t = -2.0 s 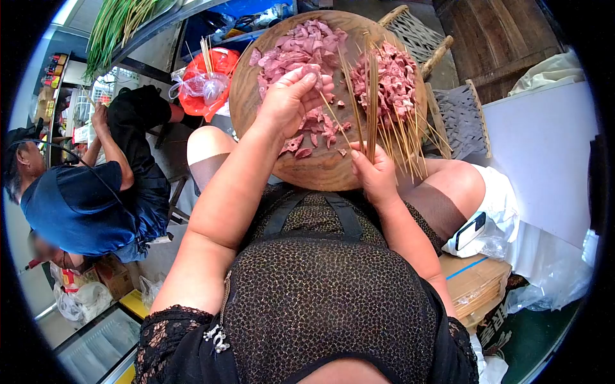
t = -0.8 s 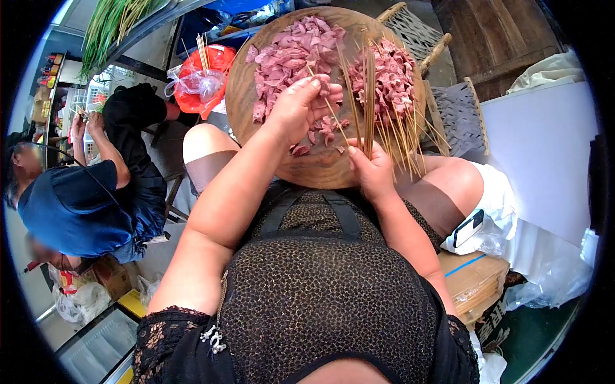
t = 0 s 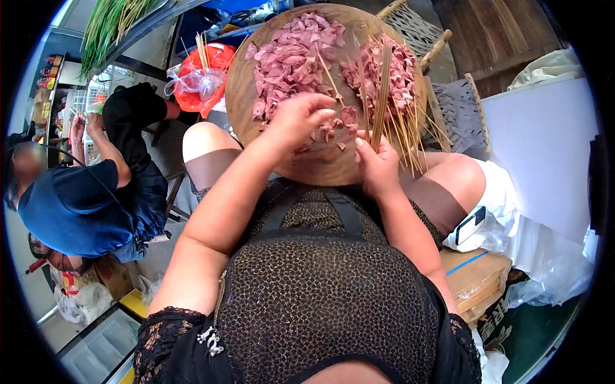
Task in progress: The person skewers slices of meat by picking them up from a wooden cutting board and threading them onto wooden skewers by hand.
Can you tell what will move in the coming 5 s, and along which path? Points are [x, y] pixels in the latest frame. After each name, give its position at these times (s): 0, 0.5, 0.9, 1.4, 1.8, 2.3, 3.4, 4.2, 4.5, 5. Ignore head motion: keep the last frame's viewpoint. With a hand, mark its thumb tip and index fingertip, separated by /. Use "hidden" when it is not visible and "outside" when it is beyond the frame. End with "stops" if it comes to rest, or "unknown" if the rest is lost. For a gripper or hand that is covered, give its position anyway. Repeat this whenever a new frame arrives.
bundle of wooden skewers: [381, 102] [371, 102] [360, 106] [354, 110] [354, 109] [353, 110] [389, 99] [353, 110] stops
single wooden skewer: [339, 98] [329, 100] [321, 108] [315, 112] [315, 111] [316, 113] [349, 92] [314, 112] stops
slice of raw meat: [349, 118] [341, 121] [333, 125] [331, 129] [331, 129] [332, 130] hidden hidden hidden hidden
slice of raw meat: hidden [289, 99] [280, 87] [285, 75] [287, 72] [291, 82] [354, 108] [323, 120] [323, 118] hidden
slice of raw meat: hidden hidden hidden hidden hidden hidden [315, 110] [284, 74] [288, 77] [300, 85]
left hand: [331, 114]/[333, 108] [290, 88]/[292, 88] [277, 76]/[281, 74] [282, 73]/[291, 71] [286, 72]/[293, 70] [286, 76]/[296, 75] [307, 108]/[311, 98] [281, 74]/[289, 72] [281, 73]/[291, 74] [297, 80]/[304, 82]
right hand: [357, 143]/[354, 135] [354, 143]/[351, 137] [347, 148]/[344, 143] [345, 152]/[342, 146] [346, 151]/[343, 146] [349, 151]/[346, 146] [365, 138]/[364, 131] [345, 153]/[342, 147] [346, 153]/[343, 147] [349, 151]/[347, 145]

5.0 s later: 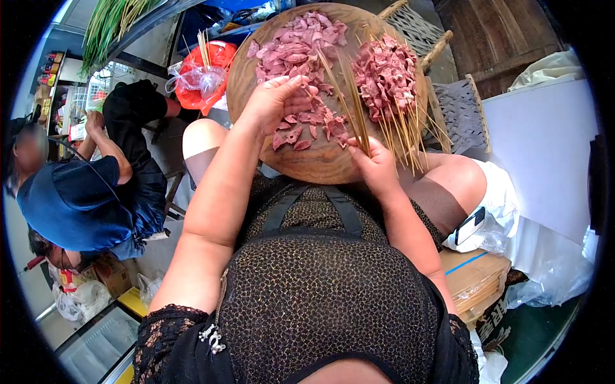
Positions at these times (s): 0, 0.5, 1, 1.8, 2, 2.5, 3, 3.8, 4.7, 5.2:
bundle of wooden skewers: [357, 108] [357, 107] [364, 104] [353, 107] [354, 107] [385, 101] [373, 103] [343, 111] [353, 110] [355, 109]
single wooden skewer: [320, 108] [320, 107] [322, 108] [314, 106] [317, 104] [344, 89] [326, 95] [308, 114] [314, 110] [317, 108]
slice of raw meat: [302, 83] [303, 78] [320, 90] [314, 100] [317, 93] [347, 94] [331, 100] hidden hidden hidden
slice of raw meat: hidden hidden hidden hidden hidden [276, 115] [277, 99] [273, 74] [287, 70] [295, 79]
left hand: [299, 77]/[306, 80] [292, 71]/[302, 70] [311, 83]/[321, 81] [310, 82]/[318, 78] [314, 83]/[324, 82] [276, 111]/[273, 108] [276, 99]/[275, 93] [265, 72]/[270, 69] [280, 68]/[291, 65] [287, 73]/[300, 70]
right hand: [351, 149]/[348, 143] [351, 148]/[348, 143] [349, 145]/[345, 140] [343, 152]/[339, 145] [342, 152]/[338, 145] [365, 141]/[361, 133] [355, 147]/[351, 140] [344, 157]/[340, 151] [348, 154]/[345, 146] [350, 152]/[345, 145]

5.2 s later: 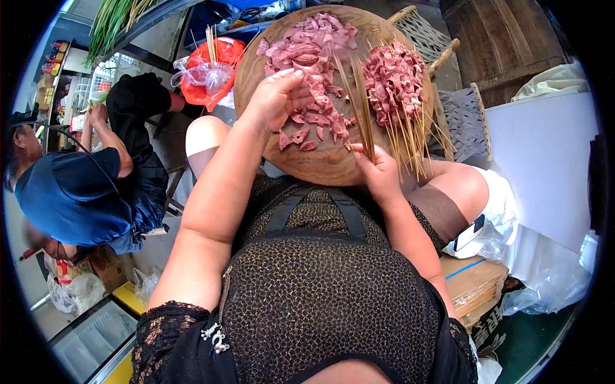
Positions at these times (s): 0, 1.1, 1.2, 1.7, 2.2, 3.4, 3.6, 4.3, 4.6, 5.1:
bundle of wooden skewers: [363, 112] [408, 92] [424, 94] [388, 104] [359, 113] [367, 112] [368, 111] [386, 110] [380, 113] [358, 115]
single wooden skewer: [326, 109] [388, 89] hidden hidden hidden hidden hidden hidden hidden hidden
single wooden skewer: hidden hidden hidden hidden [331, 111] [331, 113] [334, 112] [348, 103] [340, 106] [322, 117]
slice of raw meat: hidden hidden hidden [314, 129] [303, 76] [309, 78] [314, 79] [356, 125] [351, 127] [338, 137]
slice of raw meat: hidden hidden hidden hidden hidden hidden hidden [271, 107] [269, 107] [286, 80]
left hand: [299, 72]/[311, 71] [295, 78]/[299, 69] [297, 87]/[300, 79] [312, 125]/[307, 120] [302, 80]/[306, 74] [303, 76]/[314, 74] [308, 77]/[320, 75] [273, 106]/[272, 95] [266, 110]/[267, 100] [286, 91]/[290, 80]
right hand: [357, 155]/[352, 148] [411, 128]/[408, 126] [424, 129]/[422, 128] [384, 145]/[376, 147] [358, 156]/[352, 153] [358, 158]/[357, 151] [358, 157]/[357, 151] [367, 152]/[366, 146] [363, 156]/[363, 149] [351, 161]/[350, 155]

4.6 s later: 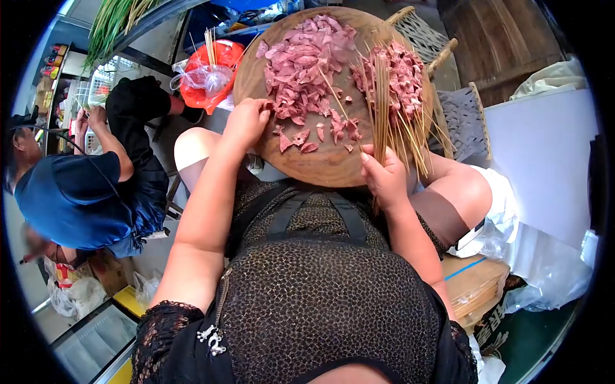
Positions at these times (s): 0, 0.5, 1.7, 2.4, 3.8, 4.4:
bundle of wooden skewers: [381, 113] [359, 116] [362, 116] [367, 113] [381, 109] [366, 114]
single wooden skewer: [340, 107] [323, 118] [328, 118] [330, 116] [342, 105] [327, 113]
slice of raw meat: [352, 128] [339, 138] [341, 137] [342, 135] hidden hidden
slice of raw meat: [269, 108] [287, 82] [301, 82] [316, 82] [344, 109] [331, 118]
slice of raw meat: hidden hidden hidden hidden [285, 111] [295, 88]
left hand: [267, 111]/[267, 102] [287, 93]/[290, 81] [300, 81]/[305, 79] [302, 72]/[314, 68] [282, 119]/[279, 110] [295, 94]/[297, 83]
right hand: [364, 156]/[364, 149] [352, 162]/[351, 156] [357, 162]/[356, 156] [358, 159]/[356, 154] [365, 150]/[363, 143] [357, 158]/[355, 152]

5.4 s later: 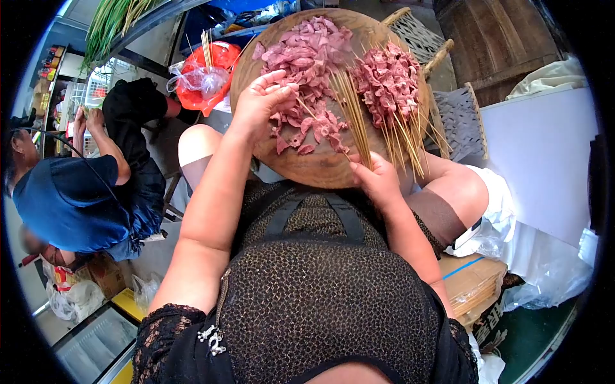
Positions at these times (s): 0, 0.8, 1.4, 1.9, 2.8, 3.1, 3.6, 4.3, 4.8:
bundle of wooden skewers: [356, 120] [358, 120] [359, 119] [365, 116] [356, 118] [354, 116] [355, 106] [389, 123] [394, 133]
single wooden skewer: [322, 125] [321, 125] [323, 124] [325, 119] [322, 123] [320, 117] [319, 111] [348, 116] [354, 116]
slice of raw meat: [287, 84] [286, 84] [293, 84] [304, 90] [300, 89] [305, 88] [322, 97] [345, 105] [350, 108]
left hand: [287, 87]/[284, 74] [286, 86]/[283, 73] [292, 86]/[290, 74] [301, 87]/[299, 79] [284, 80]/[298, 79] [292, 81]/[305, 82] [312, 86]/[326, 85] [318, 102]/[326, 105] [310, 110]/[313, 104]
right hand: [353, 164]/[351, 159] [355, 167]/[353, 161] [354, 166]/[352, 160] [355, 161]/[353, 156] [351, 164]/[350, 159] [351, 161]/[349, 155] [347, 151]/[344, 146] [368, 163]/[365, 155] [374, 171]/[371, 161]

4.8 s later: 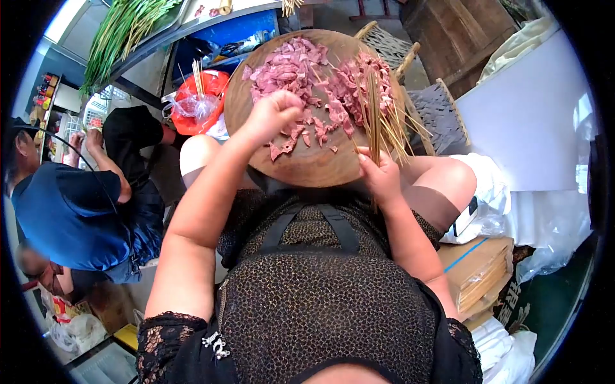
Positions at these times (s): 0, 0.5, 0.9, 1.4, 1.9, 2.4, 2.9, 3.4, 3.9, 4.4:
bundle of wooden skewers: [374, 120] [350, 115] [347, 118] [351, 121] [344, 113] [334, 109] [376, 73] [399, 83] [327, 118] [333, 112]
single wooden skewer: [336, 111] [313, 113] [315, 116] [320, 116] [317, 110] [314, 111] [355, 80] hidden hidden hidden
slice of raw meat: [299, 111] [279, 72] [284, 77] [292, 77] [302, 82] [311, 98] hidden hidden hidden hidden
slice of raw meat: hidden hidden hidden hidden hidden hidden hidden [265, 125] [270, 99] [274, 87]
left hand: [298, 111]/[300, 106] [273, 71]/[282, 68] [277, 74]/[284, 72] [287, 77]/[298, 76] [296, 79]/[305, 79] [306, 91]/[317, 93] [269, 78]/[273, 72] [262, 131]/[264, 121] [266, 97]/[272, 96] [271, 83]/[276, 80]
right hand: [362, 157]/[358, 150] [346, 155]/[344, 150] [351, 159]/[349, 154] [349, 160]/[347, 155] [341, 150]/[338, 145] [330, 149]/[327, 144] [390, 105]/[388, 100] [406, 121]/[406, 116] [340, 156]/[340, 166] [329, 149]/[327, 144]

